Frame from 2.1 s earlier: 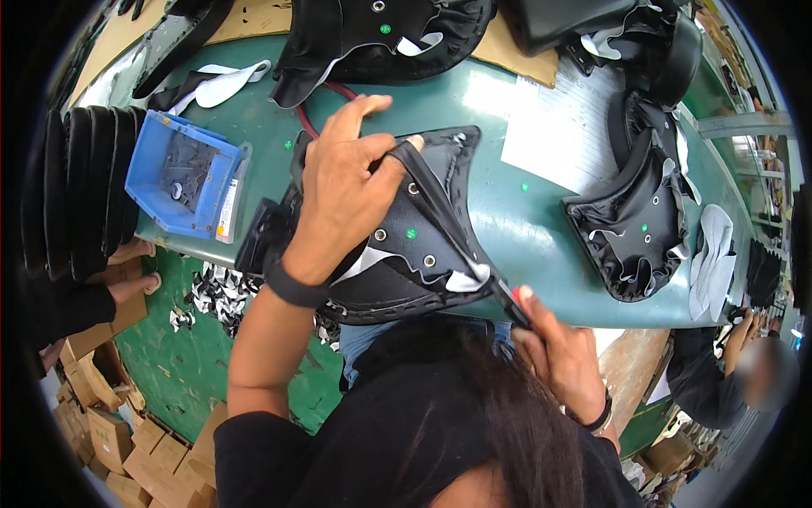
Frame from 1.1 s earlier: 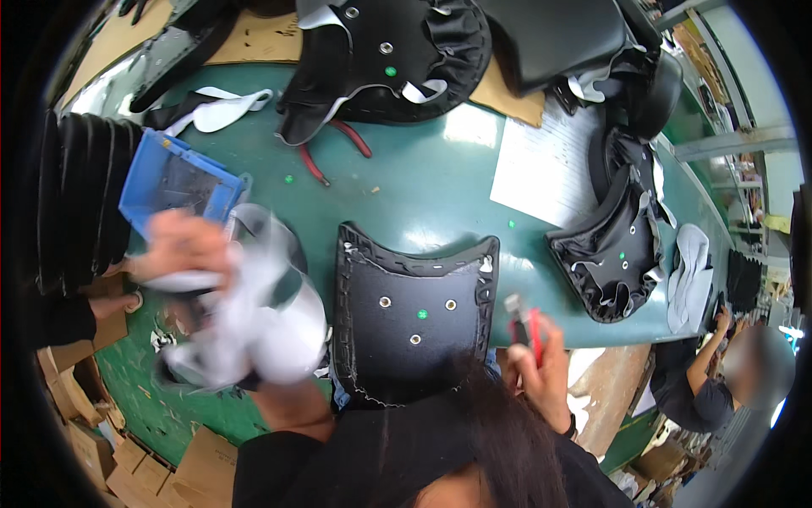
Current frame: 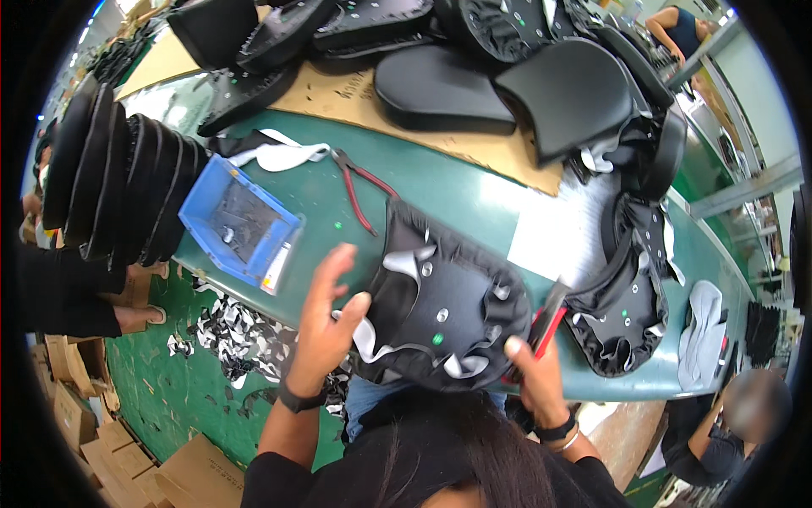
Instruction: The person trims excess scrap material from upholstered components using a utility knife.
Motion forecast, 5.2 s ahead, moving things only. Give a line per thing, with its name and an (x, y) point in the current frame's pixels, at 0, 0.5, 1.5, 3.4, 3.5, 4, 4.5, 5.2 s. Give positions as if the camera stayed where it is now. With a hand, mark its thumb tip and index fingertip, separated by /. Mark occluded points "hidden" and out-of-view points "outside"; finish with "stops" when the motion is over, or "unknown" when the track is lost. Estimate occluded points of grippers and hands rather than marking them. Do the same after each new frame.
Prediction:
red and black utility knife: (546, 325) (522, 323) (519, 346) (527, 346) (524, 343) (519, 353) (480, 298) (530, 354)
black upholstered seat pad: (441, 302) (447, 343) (451, 345) (451, 300) (445, 314) (437, 326) (427, 315) (449, 316)
black and white upholstery scrap strip: hidden hidden hidden (450, 251) (476, 270) (462, 283) (432, 281) (456, 303)
left hand: (366, 295)/(350, 254) (458, 345)/(469, 320) (478, 351)/(459, 348) (417, 194)/(423, 189) (495, 260)/(480, 256) (477, 279)/(458, 286) (416, 246)/(410, 278) (436, 275)/(410, 296)
right hand: (510, 339)/(518, 313) (523, 346)/(528, 303) (542, 372)/(526, 332) (536, 373)/(534, 333) (532, 371)/(531, 331) (526, 381)/(528, 344) (502, 324)/(486, 284) (544, 376)/(536, 342)

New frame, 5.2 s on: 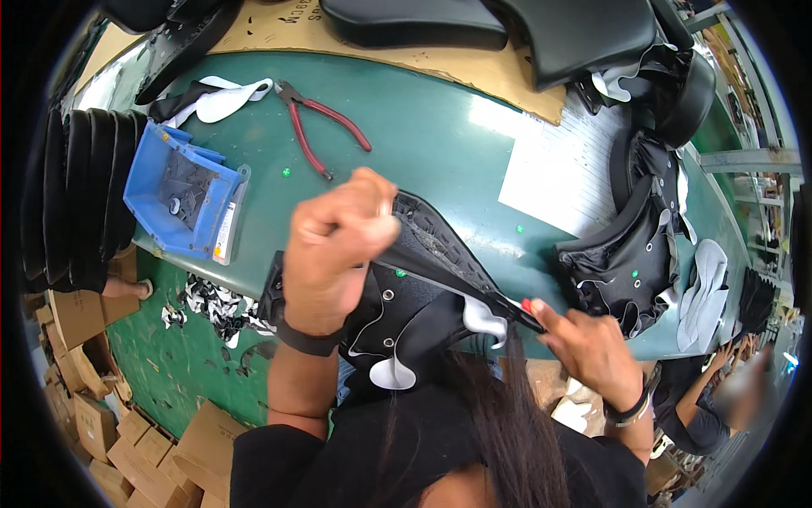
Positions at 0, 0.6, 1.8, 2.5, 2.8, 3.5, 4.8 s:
red and black utility knife: (524, 314) (515, 326) (497, 269) (505, 302) (507, 314) (510, 306) (544, 225)
black upholstered seat pad: (412, 292) (390, 270) (385, 274) (377, 256) (378, 264) hidden hidden
black upholstered seat pad: (412, 22) (412, 22) (412, 22) (412, 22) (412, 22) (412, 22) outside
black and white upholstery scrap strip: (425, 269) (454, 282) (426, 275) (426, 303) (412, 278) (327, 226) hidden
left hand: (394, 232)/(364, 261) (471, 243)/(431, 260) (469, 222)/(420, 225) (422, 289)/(407, 278) (424, 251)/(385, 250) (171, 168)/(254, 250) (409, 37)/outside
right hand: (540, 340)/(530, 301) (510, 350)/(523, 310) (489, 293)/(499, 249) (528, 330)/(517, 289) (527, 339)/(514, 303) (503, 348)/(506, 304) (525, 234)/(529, 226)

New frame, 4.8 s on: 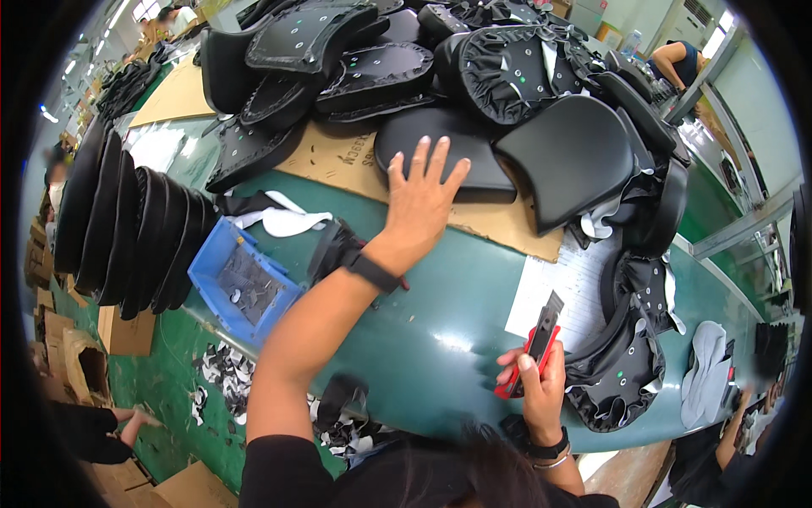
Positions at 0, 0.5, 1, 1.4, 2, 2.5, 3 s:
red and black utility knife: (538, 347) (554, 356) (545, 346) (529, 371) (515, 403) (524, 436) (520, 449)
black upholstered seat pad: (444, 152) (477, 139) (454, 383) (462, 406) (448, 401) (450, 402) (453, 391)
left hand: (441, 195)/(463, 159) (441, 173)/(434, 120) (390, 373)/(397, 350) (491, 416)/(507, 385) (455, 414)/(464, 396) (477, 417)/(480, 411) (491, 394)/(463, 393)
right hand: (523, 354)/(527, 348) (539, 362)/(540, 357) (530, 364)/(532, 352) (521, 384)/(520, 369) (528, 426)/(501, 389) (545, 455)/(529, 422) (529, 471)/(524, 437)

